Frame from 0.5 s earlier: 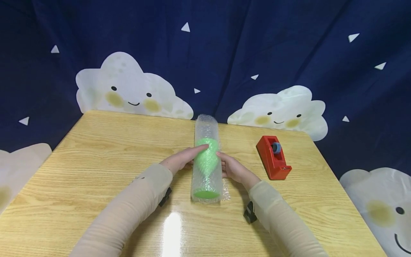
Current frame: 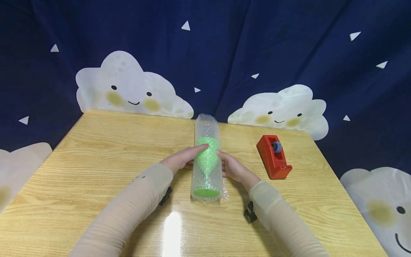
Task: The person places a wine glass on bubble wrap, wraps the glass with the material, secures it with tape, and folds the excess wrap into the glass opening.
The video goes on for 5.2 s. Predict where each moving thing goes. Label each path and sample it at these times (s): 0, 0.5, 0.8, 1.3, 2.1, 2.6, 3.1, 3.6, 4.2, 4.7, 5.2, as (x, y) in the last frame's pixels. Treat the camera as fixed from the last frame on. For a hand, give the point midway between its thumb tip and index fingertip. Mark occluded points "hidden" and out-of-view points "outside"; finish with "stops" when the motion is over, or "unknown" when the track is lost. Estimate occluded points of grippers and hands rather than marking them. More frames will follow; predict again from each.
right hand: (216, 155) (217, 157) (219, 156) (216, 157) (217, 157) (216, 157) (222, 150) stops

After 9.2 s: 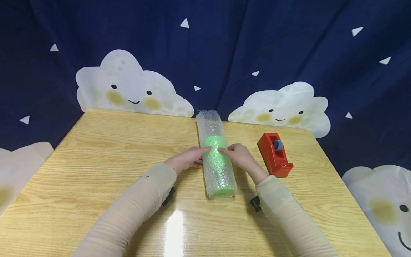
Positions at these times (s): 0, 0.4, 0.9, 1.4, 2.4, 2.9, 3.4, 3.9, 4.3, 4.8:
right hand: (224, 153) (228, 150) (228, 151) (230, 150) (229, 152) (228, 153) (231, 148) (231, 147) (229, 151) (228, 151)

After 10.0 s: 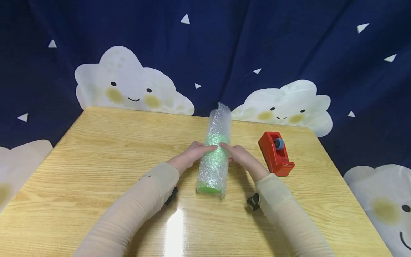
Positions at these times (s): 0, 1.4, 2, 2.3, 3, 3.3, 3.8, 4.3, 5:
right hand: (226, 149) (228, 144) (226, 145) (224, 147) (226, 145) (227, 146) (248, 143) (293, 151) (286, 157)

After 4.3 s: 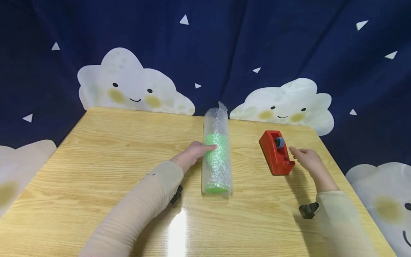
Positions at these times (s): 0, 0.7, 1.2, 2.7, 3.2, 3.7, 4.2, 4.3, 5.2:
right hand: (293, 150) (286, 156) (286, 156) (289, 141) (291, 159) (288, 168) (287, 169) stops

